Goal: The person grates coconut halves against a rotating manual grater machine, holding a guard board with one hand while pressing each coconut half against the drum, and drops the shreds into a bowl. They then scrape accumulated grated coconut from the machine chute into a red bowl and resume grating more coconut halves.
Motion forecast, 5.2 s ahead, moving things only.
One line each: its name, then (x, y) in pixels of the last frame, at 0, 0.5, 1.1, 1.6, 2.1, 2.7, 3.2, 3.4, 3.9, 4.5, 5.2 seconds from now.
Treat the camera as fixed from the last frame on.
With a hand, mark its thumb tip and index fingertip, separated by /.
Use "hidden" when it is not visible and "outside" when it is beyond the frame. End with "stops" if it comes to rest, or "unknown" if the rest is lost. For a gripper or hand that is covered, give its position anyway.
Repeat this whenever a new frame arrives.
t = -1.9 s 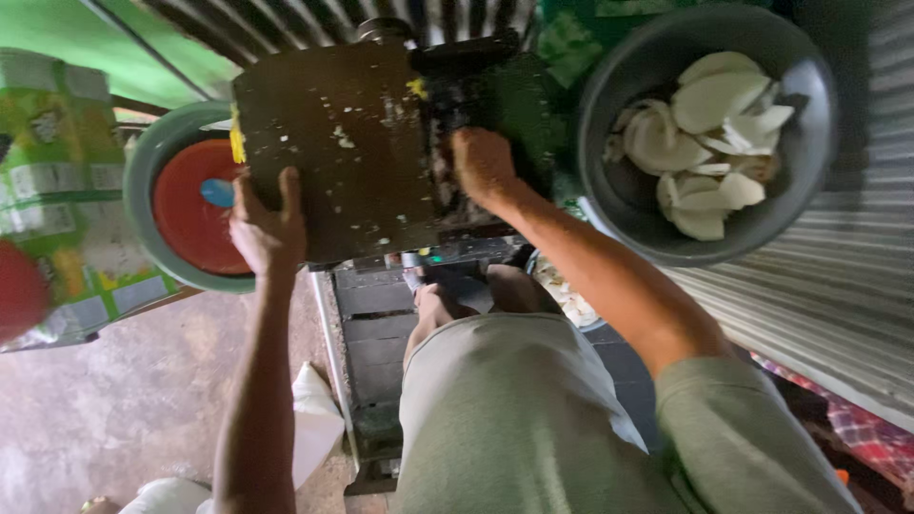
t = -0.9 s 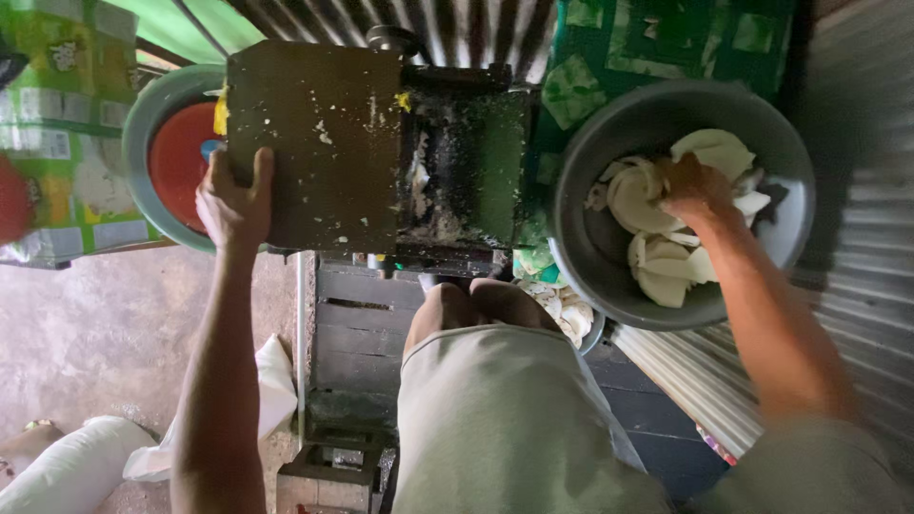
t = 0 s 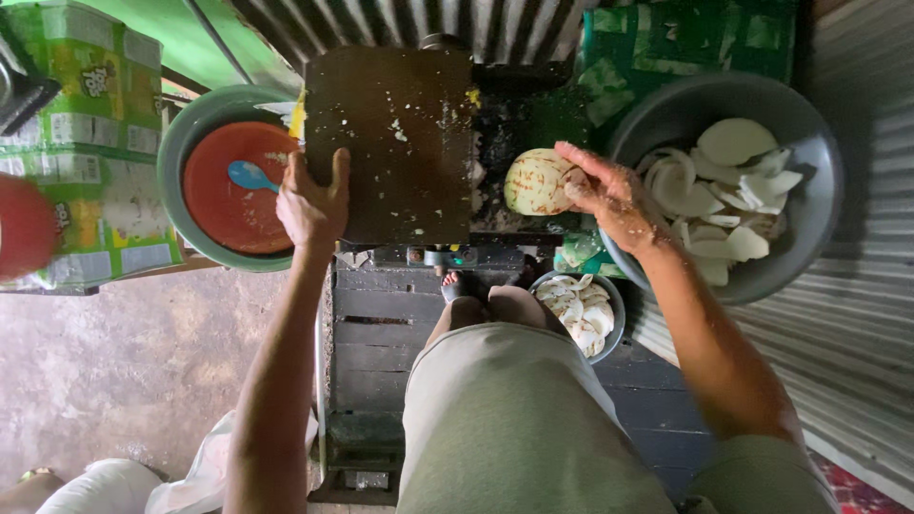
large rounded coconut half: (540, 181) (504, 197) (499, 194) (498, 187) (495, 185) (521, 152) (499, 148) (499, 147) (532, 175) (499, 193) (495, 182)
right hand: (570, 190)/(560, 148) (519, 214)/(520, 176) (516, 213)/(514, 167) (514, 205)/(509, 161) (519, 209)/(511, 174) (537, 160)/(537, 119) (509, 158)/(521, 142) (510, 159)/(520, 143) (546, 182)/(546, 145) (524, 212)/(514, 173) (494, 195)/(499, 170)

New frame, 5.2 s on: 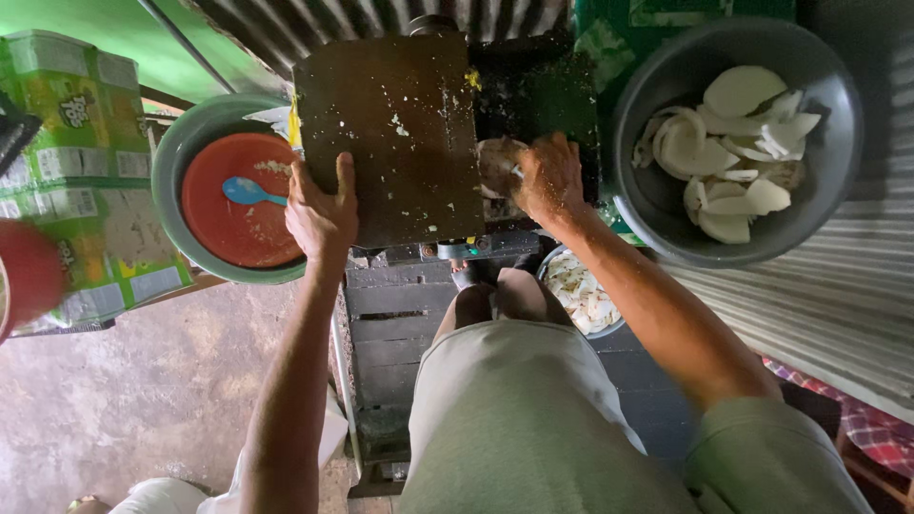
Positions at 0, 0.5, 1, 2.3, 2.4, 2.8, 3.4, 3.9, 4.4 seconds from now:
right hand: (501, 181)/(504, 155) (512, 177)/(499, 144) (519, 165)/(505, 138) (522, 192)/(501, 155) (520, 192)/(499, 155) (513, 190)/(503, 163) (516, 181)/(504, 155) (533, 145)/(503, 133) (514, 152)/(505, 132)

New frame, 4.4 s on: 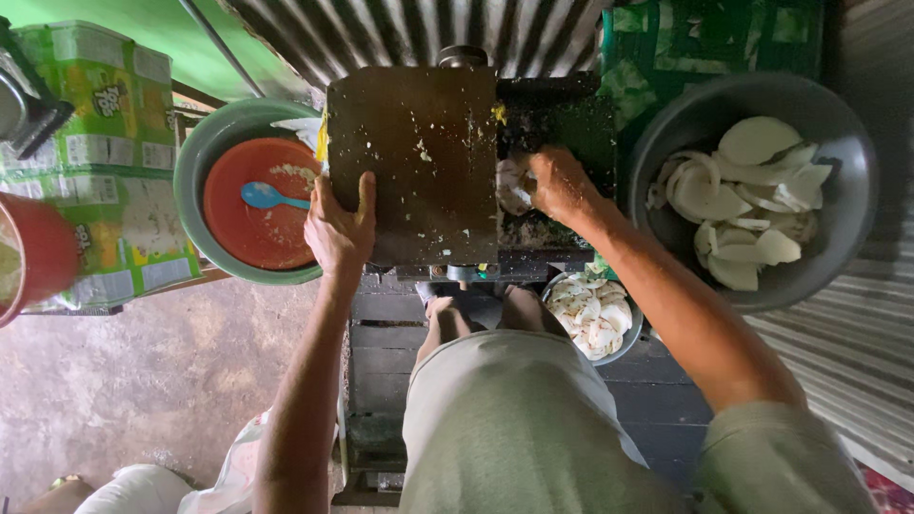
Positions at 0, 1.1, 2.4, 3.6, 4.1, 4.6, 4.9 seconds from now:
right hand: (526, 184)/(519, 165) (540, 190)/(534, 178) (514, 187)/(513, 165) (522, 181)/(515, 168) (518, 178)/(517, 170) stops

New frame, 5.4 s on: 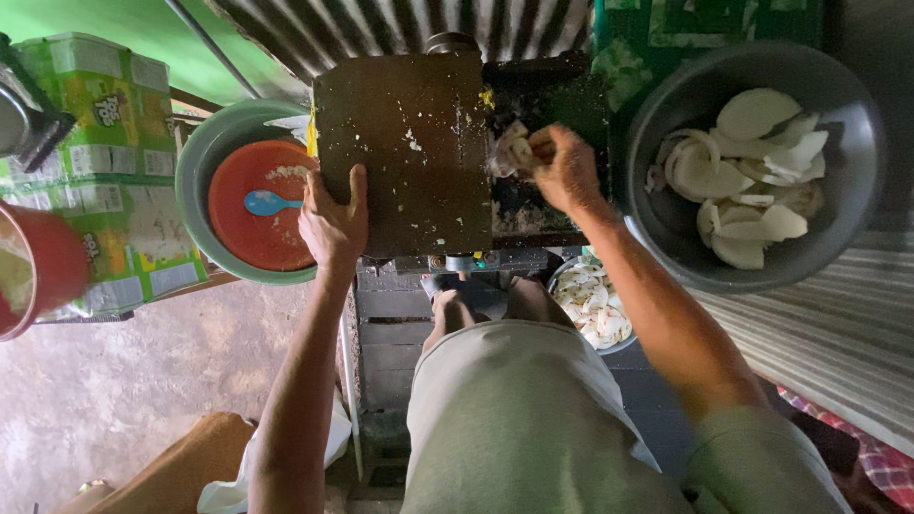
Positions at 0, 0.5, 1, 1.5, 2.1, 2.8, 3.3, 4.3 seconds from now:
large rounded coconut half: (514, 148) (506, 162) (503, 167) (504, 173) (506, 172) hidden hidden hidden
curved broken coconut piece: (707, 171) (707, 171) (707, 171) (707, 171) (707, 171) (707, 171) (700, 170) (621, 170)
right hand: (531, 162)/(531, 146) (513, 165)/(517, 159) (510, 166)/(513, 163) (510, 173)/(512, 175) (520, 165)/(519, 178) (505, 167)/(509, 170) (689, 198)/(708, 160) (659, 151)/(635, 137)

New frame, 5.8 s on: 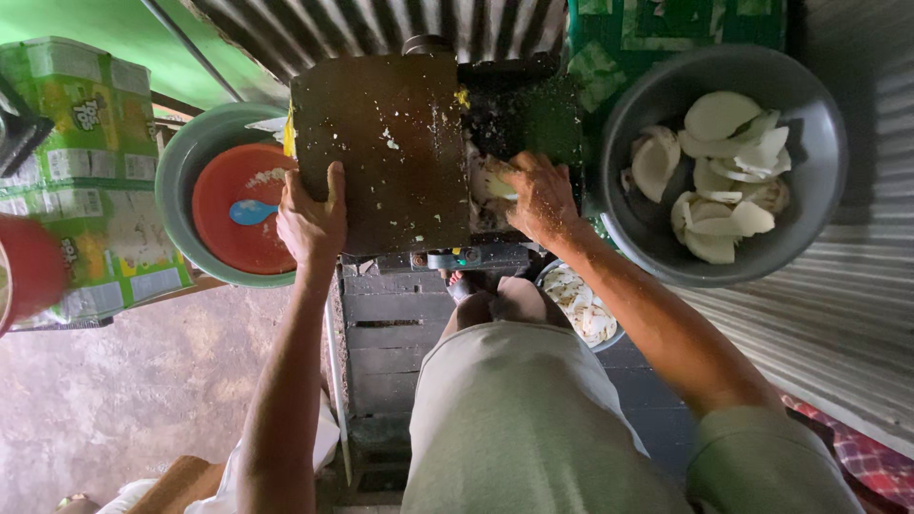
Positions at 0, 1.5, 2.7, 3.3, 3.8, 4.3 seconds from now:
curved broken coconut piece: (494, 180) (486, 179) (491, 182) (495, 187) (498, 149) (485, 149)
right hand: (499, 206)/(489, 164) (500, 204)/(491, 166) (515, 200)/(496, 163) (514, 196)/(494, 162) (530, 164)/(514, 133) (513, 159)/(516, 150)

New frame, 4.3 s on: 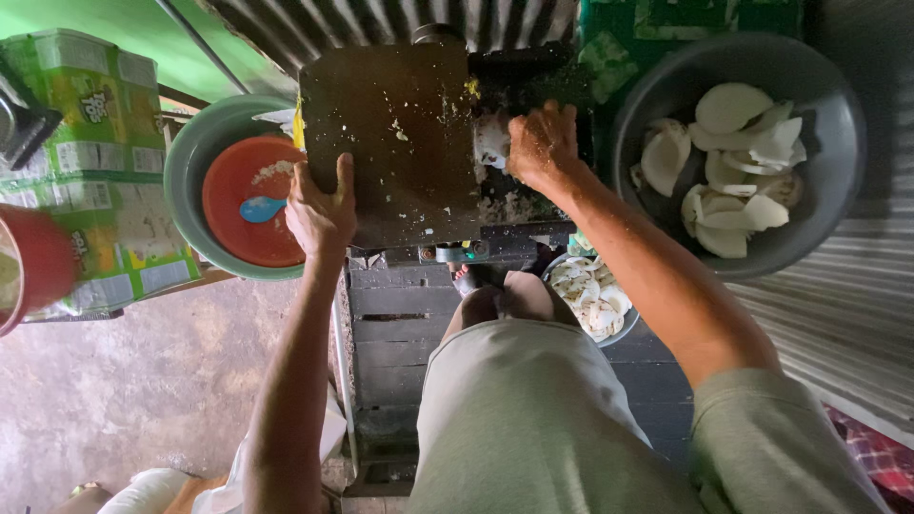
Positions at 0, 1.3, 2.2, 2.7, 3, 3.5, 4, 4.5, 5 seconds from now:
curved broken coconut piece: (493, 141) (488, 150) (535, 176) (497, 184) (493, 184) (491, 174) (494, 162) (493, 156) (491, 155)
right hand: (521, 152)/(525, 142) (511, 154)/(509, 149) (558, 186)/(548, 152) (517, 201)/(514, 172) (512, 198)/(511, 171) (512, 183)/(512, 157) (507, 168)/(508, 142) (506, 151)/(497, 138) (515, 149)/(509, 125)

